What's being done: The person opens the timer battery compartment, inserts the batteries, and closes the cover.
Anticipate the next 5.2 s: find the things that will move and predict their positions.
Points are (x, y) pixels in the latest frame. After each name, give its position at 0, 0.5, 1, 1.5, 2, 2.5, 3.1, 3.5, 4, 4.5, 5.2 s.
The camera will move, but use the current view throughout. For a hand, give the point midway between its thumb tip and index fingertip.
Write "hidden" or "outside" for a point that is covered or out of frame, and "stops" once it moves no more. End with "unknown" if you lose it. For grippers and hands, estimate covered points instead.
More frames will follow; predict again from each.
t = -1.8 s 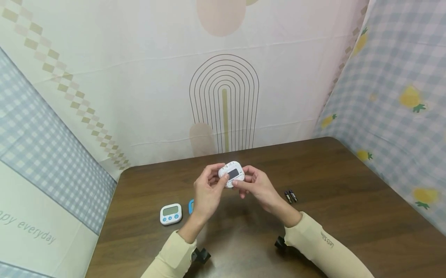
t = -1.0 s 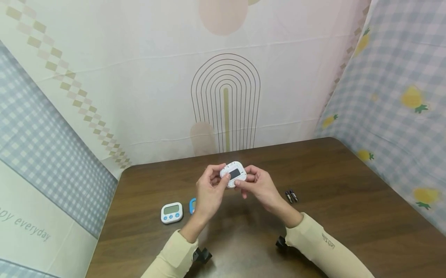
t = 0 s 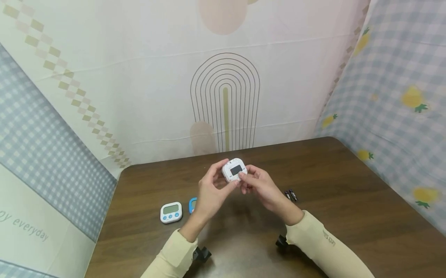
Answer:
white digital timer: (234, 171) (232, 172) (231, 176) (231, 179) (232, 182) (233, 184) (235, 189) (236, 194) (237, 197) stops
left hand: (234, 170) (236, 171) (237, 174) (238, 177) (237, 180) (235, 184) (236, 189) (240, 195) (244, 200) (242, 200) (224, 198)
right hand: (240, 174) (240, 175) (238, 176) (238, 174) (237, 182) (239, 184) (240, 190) (241, 195) (242, 198) (243, 197) (241, 186)

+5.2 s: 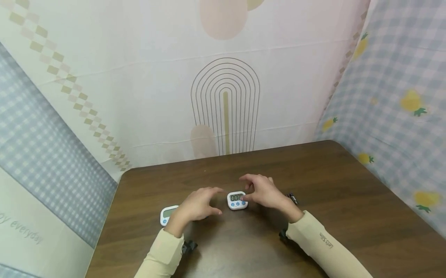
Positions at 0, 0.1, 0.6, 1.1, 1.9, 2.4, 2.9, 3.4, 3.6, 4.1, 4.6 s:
blue digital timer: (198, 207) (198, 207) (207, 209) (213, 204) (225, 182) (232, 180) (234, 180) (234, 177) stops
left hand: (225, 201) (221, 201) (210, 210) (214, 205) (228, 183) (233, 180) (233, 178) (232, 177) (231, 177) (229, 176) (229, 174)
right hand: (241, 189) (239, 188) (238, 188) (237, 187) (234, 185) (235, 184) (237, 183) (239, 179) (240, 177) stops

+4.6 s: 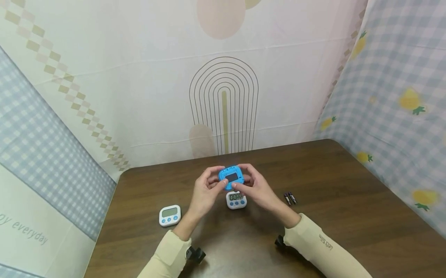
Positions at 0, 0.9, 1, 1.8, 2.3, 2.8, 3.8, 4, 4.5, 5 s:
blue battery cover: hidden hidden hidden hidden hidden hidden (233, 188) (233, 185) (233, 184) (237, 179)

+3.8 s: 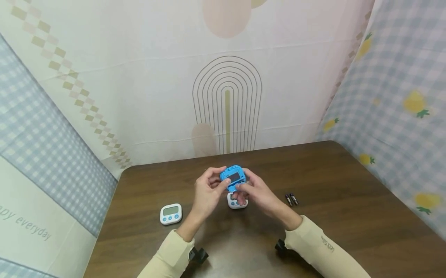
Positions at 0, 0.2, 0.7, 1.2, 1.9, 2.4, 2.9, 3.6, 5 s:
blue battery cover: (236, 188) (235, 185) (235, 184) (240, 179) (238, 200) (242, 214) (243, 220) (245, 222) (247, 222)
left hand: (230, 174) (228, 173) (225, 171) stops
right hand: (236, 178) (235, 178) (237, 176) (241, 176) (241, 199) (244, 211) (248, 217) (250, 221) (283, 192)

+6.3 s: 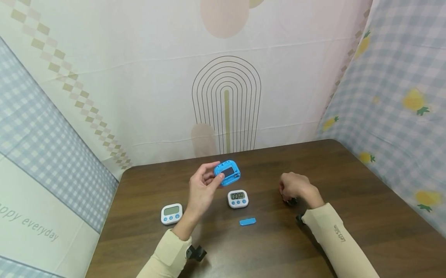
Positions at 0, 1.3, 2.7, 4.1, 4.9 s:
blue digital timer: (227, 172) (227, 173) (232, 177) (235, 179) (236, 179)
black AAA battery: hidden (268, 177) (247, 178) (239, 187) (240, 187)
left hand: (223, 169) (223, 169) (229, 173) (232, 174) (234, 176)
right hand: (286, 195) (267, 179) (248, 178) (240, 189) (236, 193)

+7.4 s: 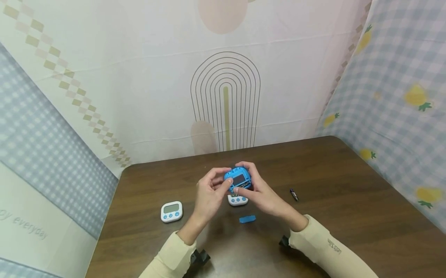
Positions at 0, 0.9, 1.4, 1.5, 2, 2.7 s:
right hand: (237, 177) (240, 188) (242, 206) (243, 207) (246, 212) (248, 218)

